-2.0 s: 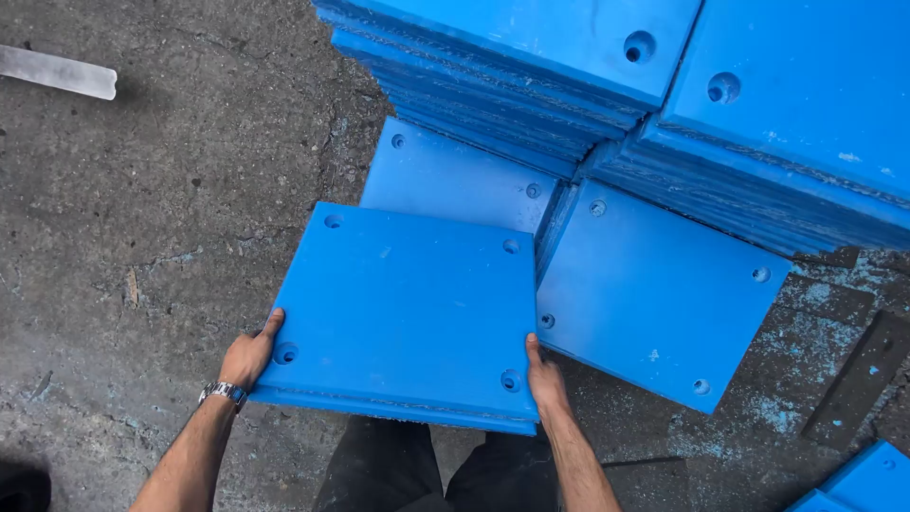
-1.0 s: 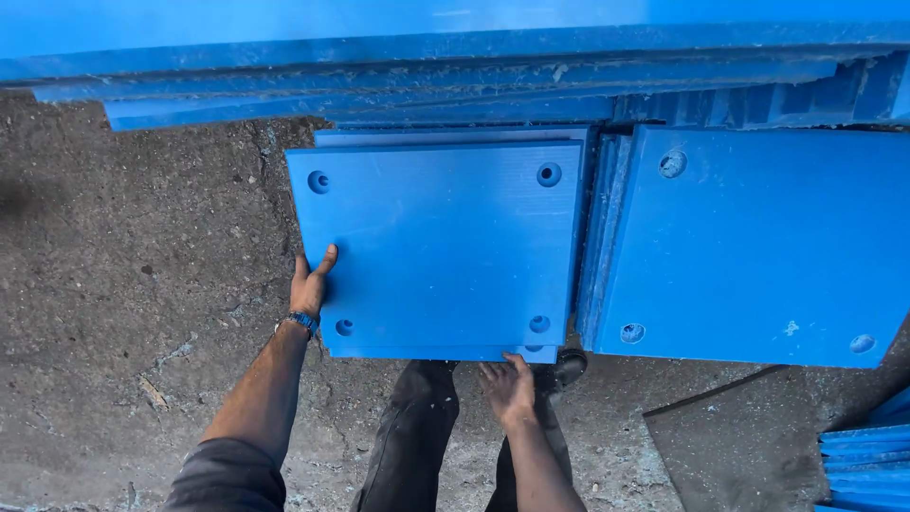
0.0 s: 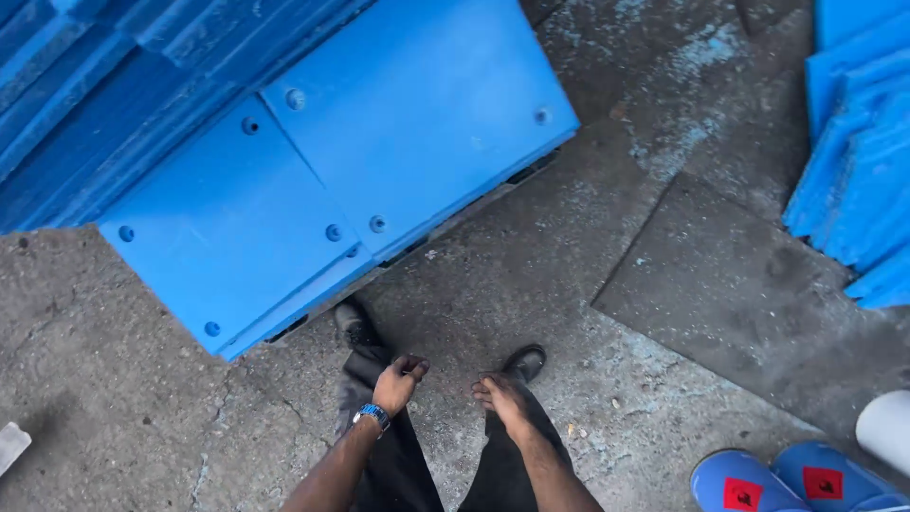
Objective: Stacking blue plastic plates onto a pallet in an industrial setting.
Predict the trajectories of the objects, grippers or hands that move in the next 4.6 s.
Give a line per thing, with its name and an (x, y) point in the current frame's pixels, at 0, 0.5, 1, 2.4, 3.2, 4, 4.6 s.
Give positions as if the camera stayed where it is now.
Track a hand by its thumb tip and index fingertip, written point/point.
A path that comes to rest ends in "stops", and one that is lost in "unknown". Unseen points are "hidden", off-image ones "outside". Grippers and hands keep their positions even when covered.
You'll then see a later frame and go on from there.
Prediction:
bunch of blue plastic plates: hidden outside outside outside outside (905, 215) outside
left hand: (428, 366)/(423, 365) (653, 276)/(642, 276) (785, 195)/(776, 195) outside (891, 240)/(847, 259) outside outside
right hand: (484, 378)/(482, 380) (699, 376)/(690, 370) (814, 350)/(794, 343) outside outside outside outside

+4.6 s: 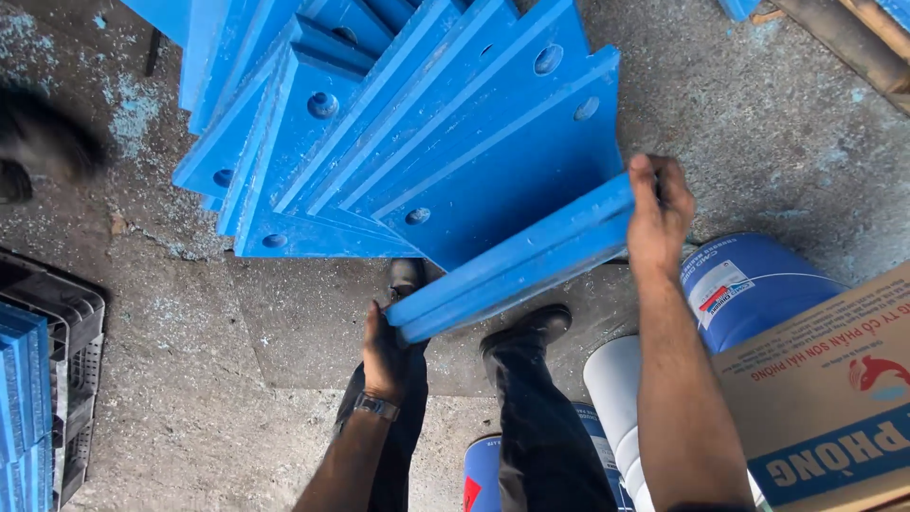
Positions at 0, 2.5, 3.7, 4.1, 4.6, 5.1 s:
bunch of blue plastic plates: (515, 259) outside outside outside outside outside
left hand: (370, 307)/(404, 297) outside outside outside outside/(166, 498) outside/(134, 504)
right hand: (638, 162)/(631, 175) (272, 462)/(303, 423) outside outside outside outside/(146, 505)

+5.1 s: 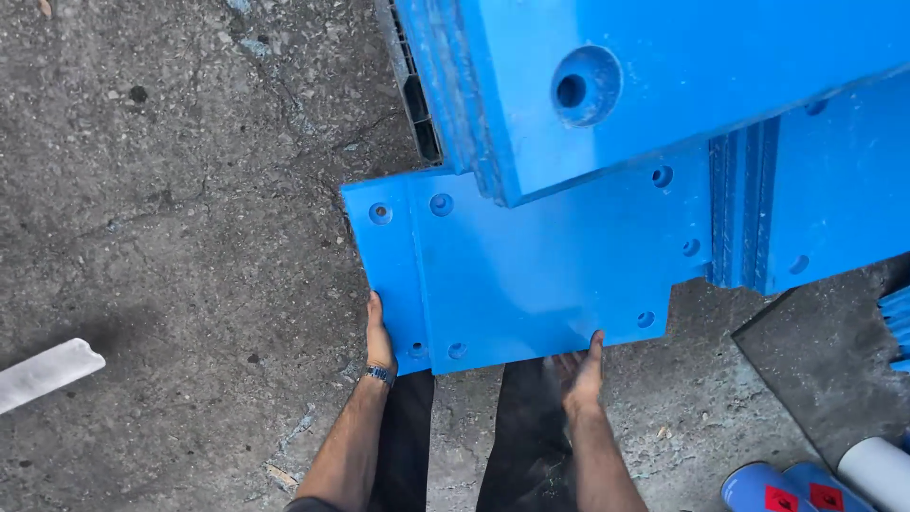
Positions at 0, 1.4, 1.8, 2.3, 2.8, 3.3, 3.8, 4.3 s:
bunch of blue plastic plates: (519, 270) (614, 248) (577, 273) (656, 267) (727, 328) (727, 328) (727, 328) hidden
left hand: (374, 292)/(380, 288) (426, 317)/(416, 313) (397, 314)/(387, 312) (462, 308)/(446, 306) (387, 391)/(373, 394) (607, 442)/(586, 430) (757, 350)/(740, 350) outside
right hand: (593, 328)/(580, 340) (583, 334)/(551, 337) (626, 350)/(590, 347) (646, 332)/(628, 339) (535, 491)/(521, 487) outside (748, 493)/(734, 487) (861, 451)/(851, 445)

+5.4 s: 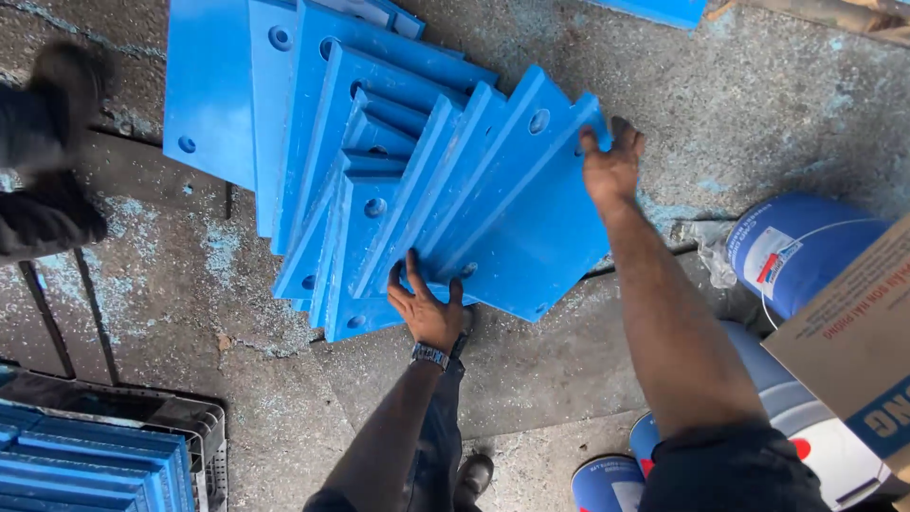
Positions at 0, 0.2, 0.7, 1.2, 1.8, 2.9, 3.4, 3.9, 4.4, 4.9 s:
bunch of blue plastic plates: (533, 220) (525, 231) (534, 223) (616, 251) (659, 262) (435, 262) outside outside outside outside
left hand: (454, 283)/(409, 250) (460, 285)/(413, 248) (451, 261)/(410, 220) (449, 314)/(451, 309) (548, 263)/(541, 293) (395, 430)/(421, 419) outside outside outside outside
right hand: (579, 135)/(604, 128) (569, 111)/(601, 116) (590, 79)/(592, 87) (745, 114)/(705, 150) (706, 189)/(735, 208) unknown

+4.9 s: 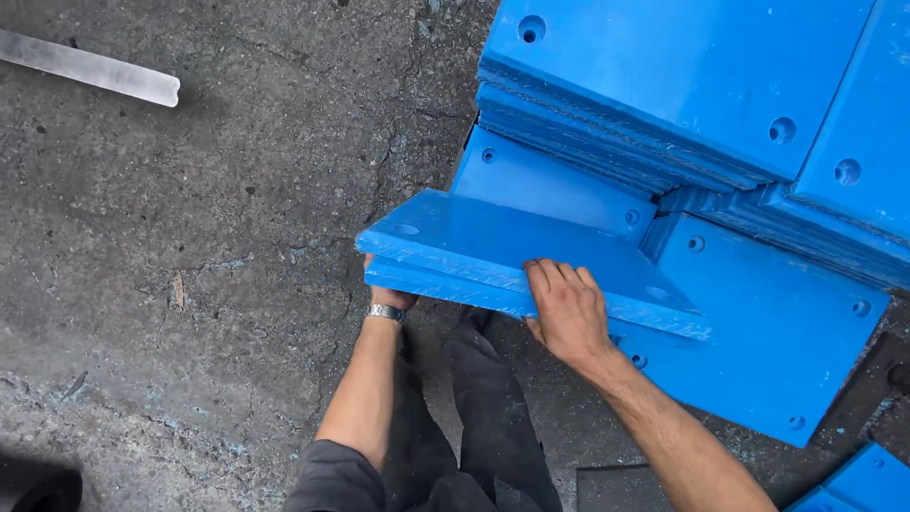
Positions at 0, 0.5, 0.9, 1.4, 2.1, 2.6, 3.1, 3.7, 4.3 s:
bunch of blue plastic plates: (533, 263) (536, 192) (527, 198) (541, 174) (580, 221) stops
bunch of blue plastic plates: (767, 511) (767, 511) (767, 511) (767, 511) (767, 511) (767, 511) (767, 511) (767, 511) outside
left hand: (353, 233)/(389, 235) (450, 200)/(430, 216) (448, 208)/(425, 210) (464, 193)/(443, 191) (396, 335)/(385, 323) outside outside outside outside
right hand: (533, 319)/(528, 267) (512, 314)/(519, 271) (524, 316)/(496, 327) (535, 272)/(511, 292) (425, 466)/(418, 461) outside outside outside outside

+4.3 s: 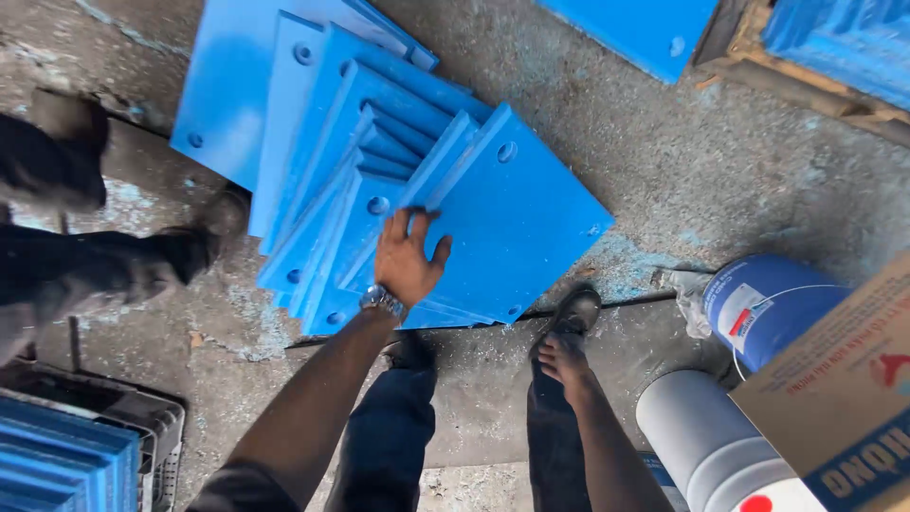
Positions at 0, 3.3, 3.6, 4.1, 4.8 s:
bunch of blue plastic plates: (505, 220) outside outside outside outside
left hand: (444, 236)/(436, 211) outside outside outside outside
right hand: (554, 334)/(552, 340) outside outside outside outside

